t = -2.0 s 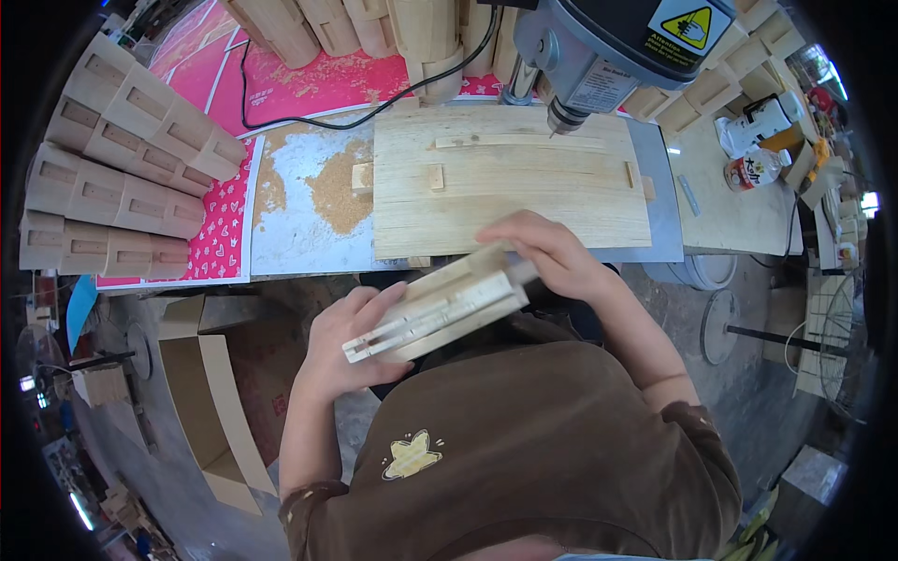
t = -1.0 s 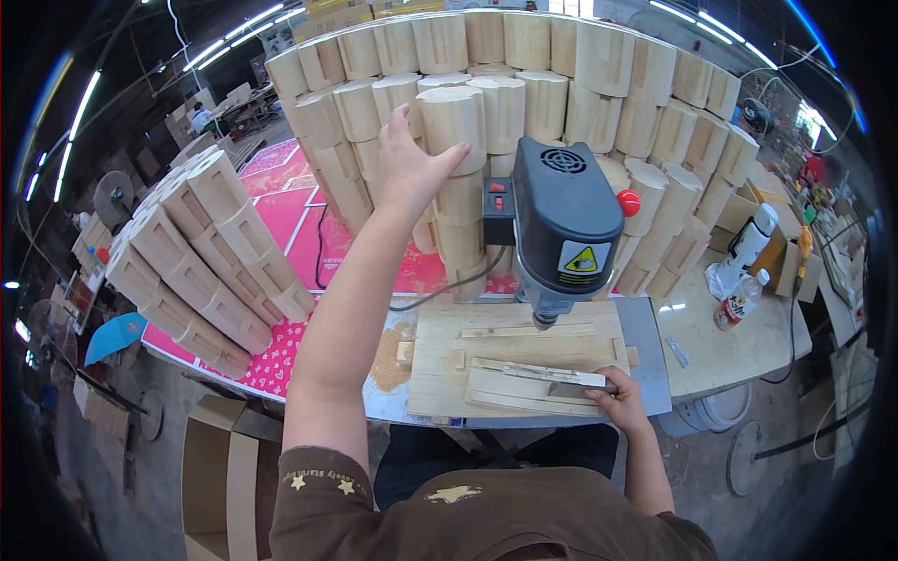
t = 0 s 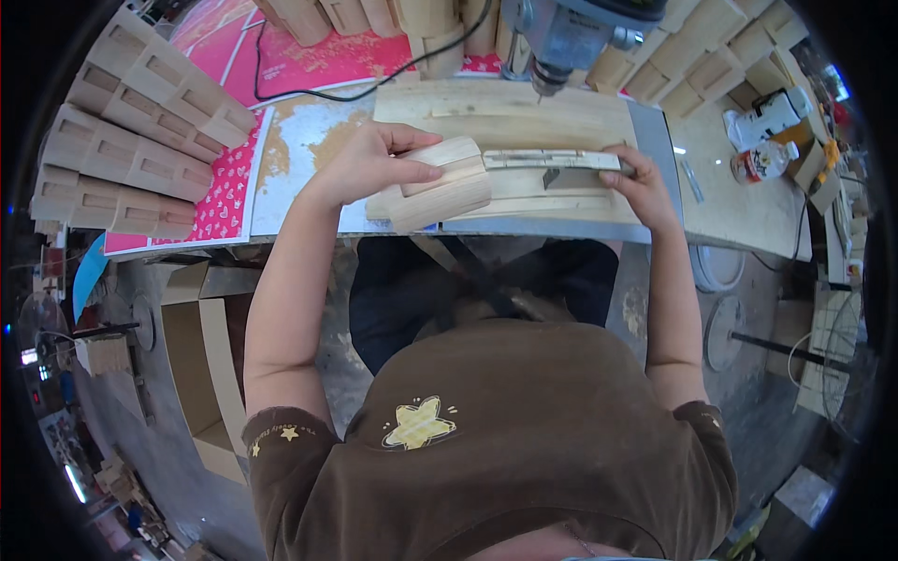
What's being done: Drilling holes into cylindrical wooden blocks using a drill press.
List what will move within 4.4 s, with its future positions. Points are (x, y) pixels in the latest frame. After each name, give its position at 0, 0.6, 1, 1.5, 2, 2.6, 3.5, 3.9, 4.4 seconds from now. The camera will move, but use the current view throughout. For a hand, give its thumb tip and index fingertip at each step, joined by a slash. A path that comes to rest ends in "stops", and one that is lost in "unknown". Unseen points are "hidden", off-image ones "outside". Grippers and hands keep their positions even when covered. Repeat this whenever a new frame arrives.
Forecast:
wooden drilling jig with guide bar: (540, 182) (551, 190) (553, 186) (559, 143) (557, 144) (564, 143) (583, 143) stops
slotted cylindrical wooden block: (439, 184) (449, 183) (498, 176) (510, 133) (504, 135) (512, 133) (533, 135) stops
drill press feed lever with red knob: hidden hidden hidden hidden hidden (636, 90) (643, 79) (648, 75) hidden
left hand: (430, 175)/(436, 143) (448, 169)/(462, 149) (406, 118)/(417, 119) (485, 175)/(462, 126) (480, 176)/(465, 129) (485, 171)/(469, 131) (506, 174)/(491, 130) (507, 172)/(493, 129) (511, 166)/(494, 136)
right hand: (599, 178)/(599, 157) (608, 184)/(604, 165) (584, 185)/(584, 163) (587, 138)/(591, 115) outside (617, 126)/(613, 112) (639, 112)/(636, 111) (649, 109)/(647, 106) (628, 57)/(626, 44)

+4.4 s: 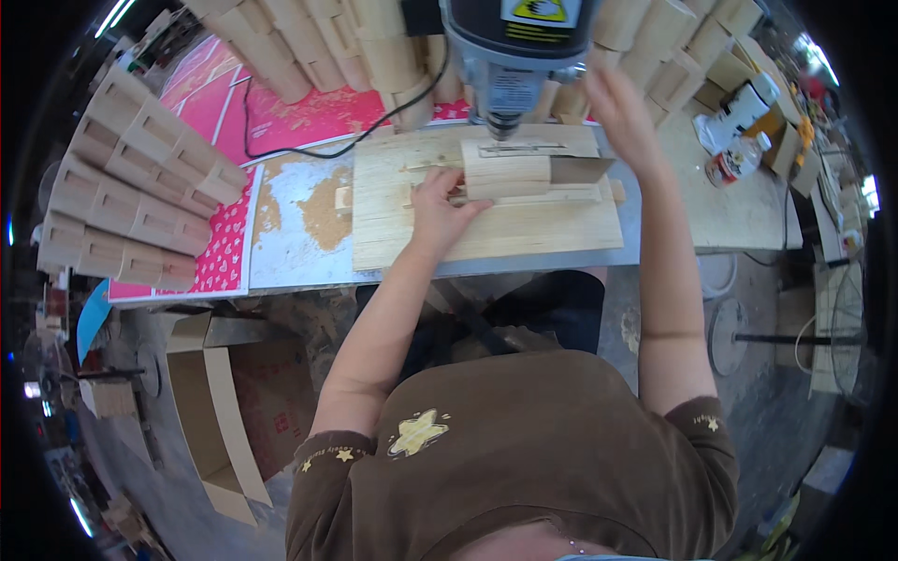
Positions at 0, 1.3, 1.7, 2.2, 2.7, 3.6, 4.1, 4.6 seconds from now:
wooden drilling jig with guide bar: (554, 171) (544, 203) (539, 172) (521, 173) (524, 175) (551, 173) stops
slotted cylindrical wooden block: (505, 168) (492, 196) (492, 169) (472, 171) (476, 173) (502, 170) stops
drill press feed lever with red knob: hidden hidden hidden hidden (589, 103) (601, 70) (584, 112) hidden
left hand: (488, 203)/(470, 176) (473, 202)/(452, 200) (481, 212)/(446, 165) (454, 214)/(432, 171) (456, 216)/(436, 173) (481, 210)/(464, 170) stops
right hand: (583, 83)/(581, 70) (562, 196)/(563, 174) (557, 168)/(557, 141) outside (590, 146)/(586, 146) (621, 47)/(614, 53) (579, 150)/(576, 142) (603, 1)/(590, 16)

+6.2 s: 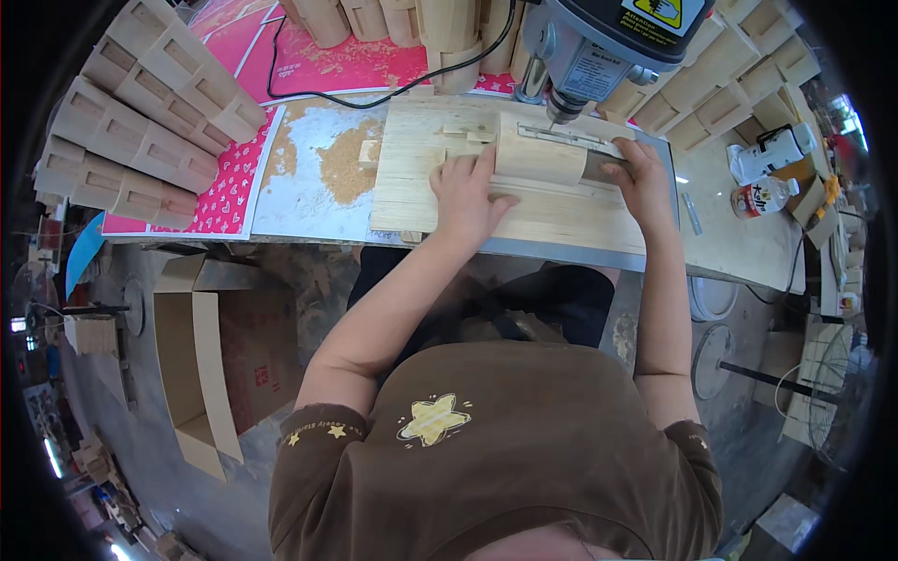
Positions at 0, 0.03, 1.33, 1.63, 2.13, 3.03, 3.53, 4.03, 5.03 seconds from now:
wooden drilling jig with guide bar: (586, 165) (586, 166) (563, 165) (567, 166) (586, 169) (593, 169) (573, 200) (556, 200) (491, 133)
slotted cylindrical wooden block: (542, 151) (539, 152) (519, 151) (522, 151) (542, 155) (551, 155) (435, 144) (266, 173) (227, 167)
drill press feed lever with red knob: hidden hidden (645, 116) (680, 69) (656, 102) hidden hidden hidden hidden
left hand: (510, 206)/(492, 153) (508, 199)/(491, 148) (483, 188)/(474, 148) (487, 190)/(479, 147) (506, 191)/(499, 148) (528, 187)/(513, 154) (408, 156)/(401, 133) (282, 178)/(251, 166) (163, 66)/(135, 67)
right hand: (608, 172)/(613, 146) (606, 168)/(611, 143) (622, 153)/(622, 141) (707, 43)/(695, 49) (671, 129)/(659, 130) (687, 28)/(675, 28) (629, 214)/(631, 195) (616, 220)/(622, 189) (250, 136)/(272, 83)

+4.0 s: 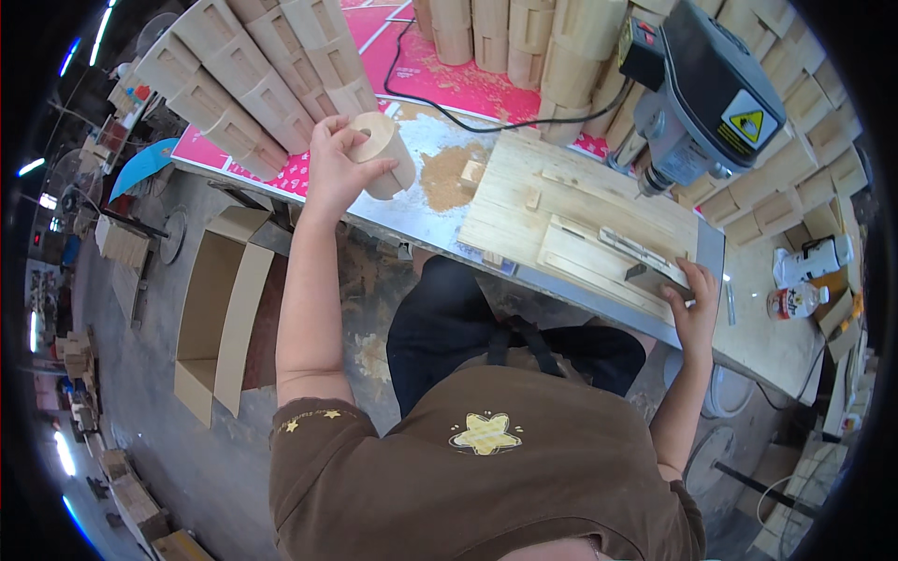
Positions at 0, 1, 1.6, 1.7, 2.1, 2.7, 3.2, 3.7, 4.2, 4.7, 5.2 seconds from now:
wooden drilling jig with guide bar: (617, 262) (647, 257) stops
slotted cylindrical wooden block: (382, 154) (333, 136) (333, 136) (333, 136) (333, 136) (333, 136) (333, 136) (333, 136) (333, 136) (342, 130) (353, 76)
stacked column of wooden blocks: (334, 56) (334, 56) (346, 34) (352, 31) (367, 6) (359, 0) (351, 7) (351, 7) outside stops
left hand: (392, 164)/(364, 143) (313, 19)/(284, 7) outside outside outside outside outside outside (358, 28)/(338, 4) (357, 147)/(332, 127) (369, 87)/(347, 71)
right hand: (667, 291)/(679, 264) (358, 118)/(391, 77) (346, 109)/(379, 74) (352, 104)/(386, 70) (365, 74)/(400, 44) (358, 57)/(389, 29) (357, 66)/(378, 33) (366, 68)/(377, 42) (374, 41)/(382, 26) (433, 107)/(440, 95) (449, 107)/(461, 103)

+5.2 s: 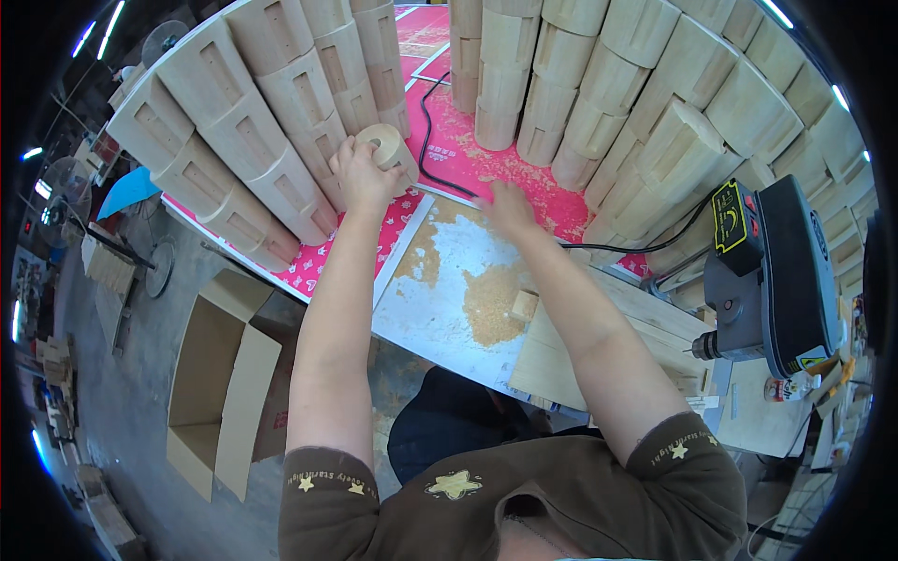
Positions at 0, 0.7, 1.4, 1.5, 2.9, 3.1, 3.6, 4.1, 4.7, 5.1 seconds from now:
wooden drilling jig with guide bar: (681, 367) (681, 367) (681, 367) (681, 367) (651, 381) (653, 386) (656, 389) (660, 384) (667, 357) (665, 354)
slotted cylindrical wooden block: (387, 157) (408, 137) (417, 140) stops
slotted cylindrical wooden block: hidden hidden (719, 183) (719, 183) (613, 379) (612, 375) (602, 369) (634, 376) (636, 340) (641, 344)
left hand: (404, 172)/(379, 147) (415, 154)/(403, 122) (695, 125)/(664, 79) (677, 144)/(643, 90) (564, 388)/(601, 377) (569, 393)/(604, 368) (575, 384)/(559, 352) (607, 400)/(600, 360) (596, 362)/(603, 320) (602, 359)/(611, 329)
right hand: (488, 200)/(499, 195) (507, 202)/(510, 191) (578, 484)/(592, 478) (630, 486)/(645, 480) (687, 391)/(697, 378) (687, 396)/(696, 381) (690, 398)/(699, 386) (680, 389)/(691, 375) (709, 361)/(723, 345) (823, 271)/(808, 269)

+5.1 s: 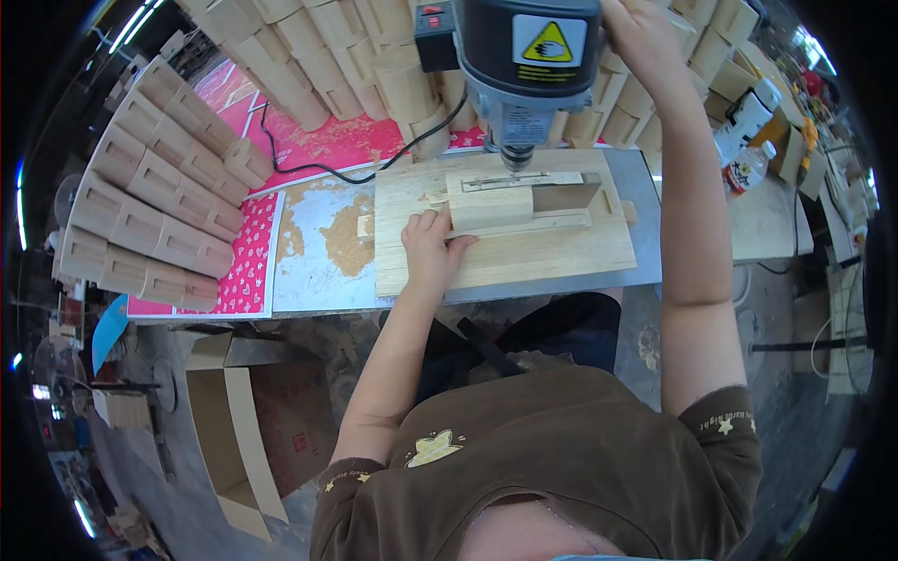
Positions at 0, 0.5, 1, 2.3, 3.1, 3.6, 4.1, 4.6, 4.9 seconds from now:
wooden drilling jig with guide bar: (539, 201) (537, 208) (552, 198) (561, 199) (522, 226) (539, 230) (537, 199) (542, 199) (534, 202)
slotted cylindrical wooden block: (490, 202) (492, 205) (504, 195) (513, 198) (429, 234) (486, 230) (490, 198) (494, 198) (486, 201)
drill press feed lever with red knob: (612, 11) (595, 159) (606, 88) (585, 6) hidden hidden hidden hidden (600, 111)
left hand: (470, 238)/(455, 206) (472, 244)/(454, 209) (484, 235)/(465, 197) (499, 232)/(481, 201) (396, 223)/(393, 243) (458, 210)/(451, 236) (486, 247)/(453, 201) (472, 242)/(450, 207) (469, 244)/(446, 206)
right hand: outside/(589, 11) (589, 187)/(582, 182) (609, 44)/(614, 67) outside (571, 212)/(569, 193) (571, 219)/(568, 197) (561, 199)/(551, 165) outside (619, 119)/(616, 125)

